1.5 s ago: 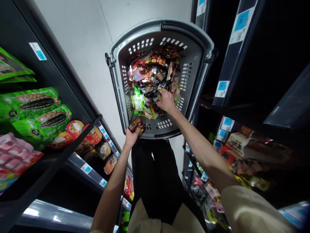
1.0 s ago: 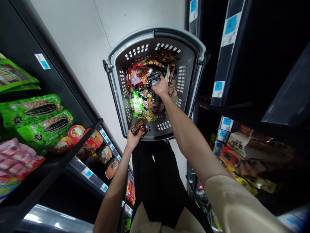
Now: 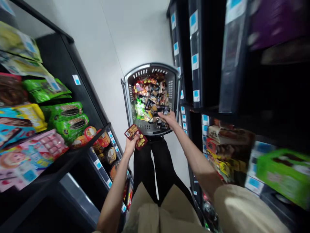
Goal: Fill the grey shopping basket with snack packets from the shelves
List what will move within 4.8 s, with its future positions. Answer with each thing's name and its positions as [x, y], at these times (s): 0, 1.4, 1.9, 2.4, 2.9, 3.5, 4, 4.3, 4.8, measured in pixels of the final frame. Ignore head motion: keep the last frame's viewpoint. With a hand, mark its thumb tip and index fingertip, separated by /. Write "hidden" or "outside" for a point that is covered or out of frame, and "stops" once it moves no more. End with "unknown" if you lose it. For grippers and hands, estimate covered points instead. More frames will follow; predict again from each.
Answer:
dark red snack packet: [135, 136] hidden hidden outside outside outside stops
bunch of small black and tan snack packets: [162, 111] hidden outside outside outside outside outside outside outside

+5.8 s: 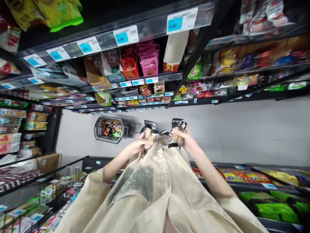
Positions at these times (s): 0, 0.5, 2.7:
bunch of small black and tan snack packets: [178, 132] [161, 131] [140, 114]
small black and tan snack packet: [149, 131] [128, 97] hidden
left hand: [152, 143]/[151, 134] [129, 94]/[128, 94] [141, 120]/[145, 112]
right hand: [172, 132]/[172, 129] [161, 126]/[163, 126] [142, 109]/[147, 111]

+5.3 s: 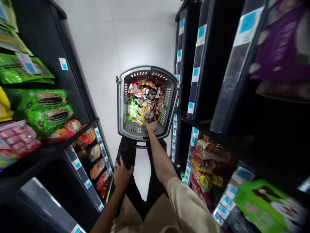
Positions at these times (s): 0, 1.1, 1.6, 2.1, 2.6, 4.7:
stack of brown and yellow snack packets: [150, 113] [154, 108] [154, 120] [173, 177] hidden outside
left hand: [129, 164]/[120, 157] [128, 157]/[121, 151] [131, 161]/[125, 155] outside/[118, 197] unknown
right hand: [145, 121]/[155, 118] [152, 115]/[155, 112] [152, 125]/[154, 124] unknown

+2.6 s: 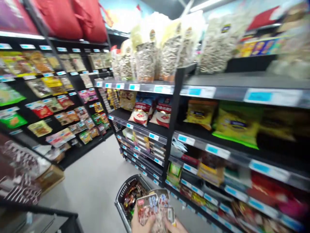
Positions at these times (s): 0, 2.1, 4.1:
stack of brown and yellow snack packets: [164, 207] outside outside
red and brown snack packet: [148, 210] outside hidden
left hand: [150, 213]/[143, 200] outside unknown
right hand: [162, 220]/[159, 212] outside outside

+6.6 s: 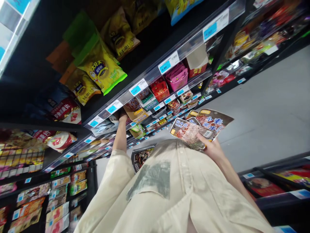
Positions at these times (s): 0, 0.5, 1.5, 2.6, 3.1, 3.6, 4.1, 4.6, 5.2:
stack of brown and yellow snack packets: [200, 128] [197, 132] [179, 129] hidden [168, 140] [165, 141] [168, 136] stops
dark red snack packet: hidden hidden hidden [184, 131] [166, 147] [163, 155] [169, 149] [166, 155] [167, 154]
right hand: [196, 134]/[198, 126] [198, 138]/[199, 130] [189, 126]/[183, 126] [190, 134]/[188, 129] [180, 144]/[173, 134] [173, 144]/[167, 135] [179, 142]/[174, 130] [178, 143]/[174, 134] [180, 143]/[175, 132]

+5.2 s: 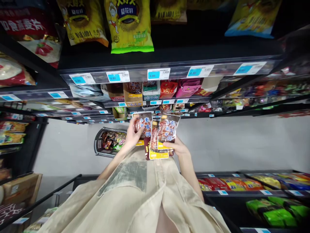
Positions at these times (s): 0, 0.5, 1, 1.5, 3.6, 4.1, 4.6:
stack of brown and yellow snack packets: [157, 135] [156, 135] [139, 125] [154, 128] [141, 150] [142, 142] [141, 131]
dark red snack packet: [147, 149] [168, 150] [168, 150] [164, 161] hidden [168, 109] [168, 109]
left hand: [145, 126]/[141, 119] [148, 129]/[148, 125] [133, 119]/[129, 113] [146, 115]/[149, 114] [142, 146]/[134, 145] [143, 140]/[133, 138] [139, 127]/[136, 127]
right hand: [163, 145]/[162, 133] [160, 143]/[157, 131] [171, 141]/[171, 133] [156, 146]/[150, 134] unknown

